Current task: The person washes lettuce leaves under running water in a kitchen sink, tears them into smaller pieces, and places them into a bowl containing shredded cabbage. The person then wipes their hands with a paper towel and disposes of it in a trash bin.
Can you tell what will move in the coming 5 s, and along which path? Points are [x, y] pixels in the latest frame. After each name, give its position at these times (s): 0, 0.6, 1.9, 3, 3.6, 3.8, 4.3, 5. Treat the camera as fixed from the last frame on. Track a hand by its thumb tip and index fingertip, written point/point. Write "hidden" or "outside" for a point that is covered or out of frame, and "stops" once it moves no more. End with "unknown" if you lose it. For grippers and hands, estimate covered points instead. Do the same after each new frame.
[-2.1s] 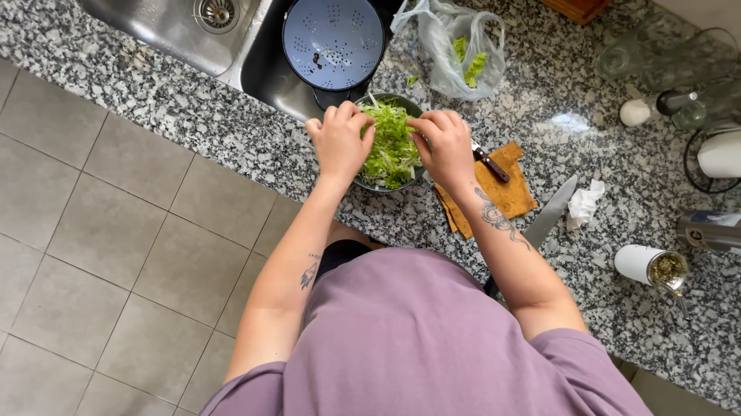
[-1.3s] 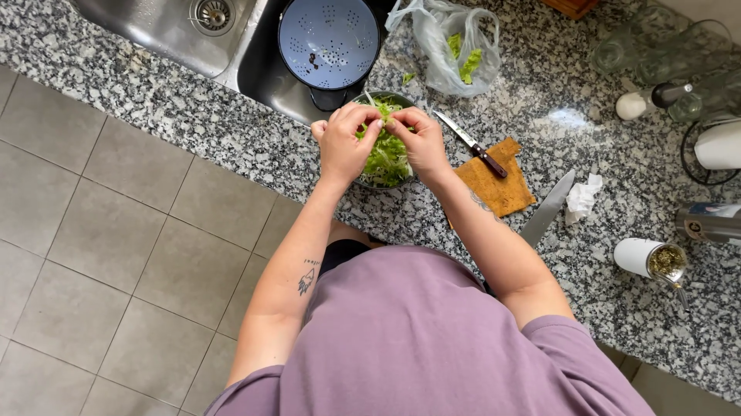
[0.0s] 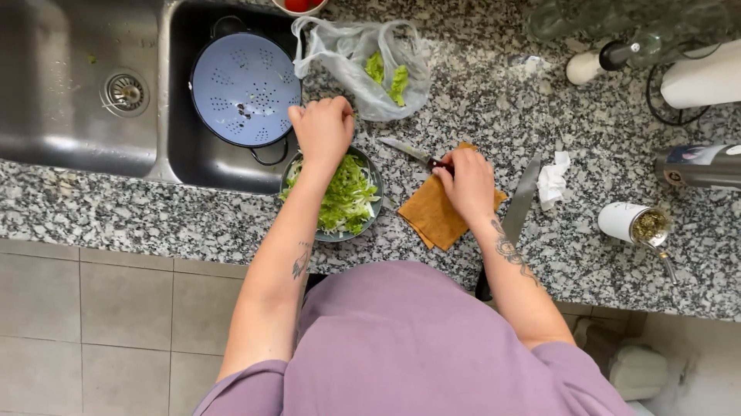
translucent plastic bag with lettuce scraps: [373, 69] [373, 69] [377, 70] [305, 194] [246, 174] [241, 153] [394, 275] hidden
small knife with wooden handle: [421, 156] [358, 211] [452, 167] stops
crumpled white paper towel: [553, 180] [553, 180] [553, 180] [553, 180] [553, 180] [553, 180] [553, 180] [636, 322]
left hand: [348, 119]/[346, 119] [338, 224]/[358, 202] [352, 90]/[371, 60] [290, 226]/[285, 208] [187, 178]/[225, 167] [216, 152]/[234, 149] [392, 292]/[418, 287] [554, 190]/[566, 180]
right hand: [435, 171]/[446, 164] [386, 222]/[392, 212] [435, 94]/[410, 56] [301, 268]/[275, 259] [216, 200]/[202, 200] [195, 211]/[179, 192] [376, 322]/[396, 332] outside

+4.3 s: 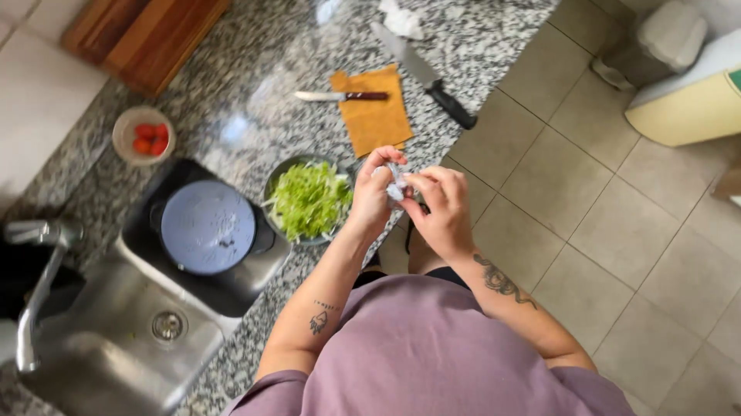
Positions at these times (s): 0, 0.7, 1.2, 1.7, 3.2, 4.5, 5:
crumpled white paper towel: [401, 18] outside outside outside hidden hidden hidden
left hand: [392, 178]/[398, 155] [409, 26]/[404, 13] outside outside outside [723, 159]/[696, 168] [639, 194]/[617, 198]
right hand: [401, 198]/[408, 181] [696, 89]/[697, 87] outside outside outside [647, 91]/[625, 97] [562, 123]/[544, 130]

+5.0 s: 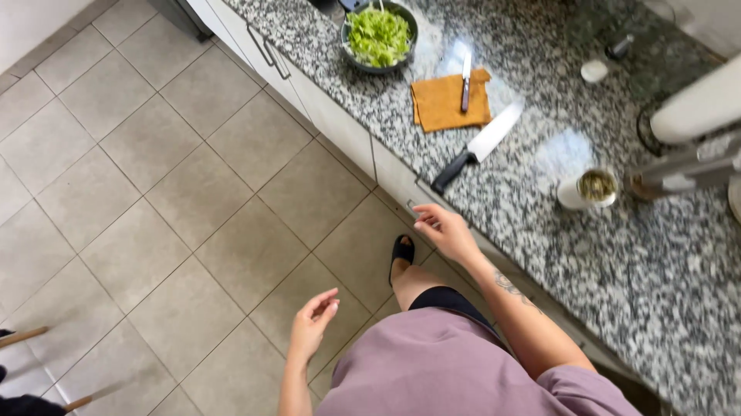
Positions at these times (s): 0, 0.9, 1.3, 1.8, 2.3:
shredded lettuce and cabbage: [377, 36] outside [376, 3] [376, 10] [377, 20]
left hand: [336, 306]/[337, 292] [360, 17]/[359, 10] outside [359, 16]/[360, 4] [346, 15]/[348, 6]
right hand: [418, 225]/[413, 212] [384, 25]/[388, 14] [404, 18]/[408, 13] [382, 18]/[384, 14] [398, 35]/[401, 28]

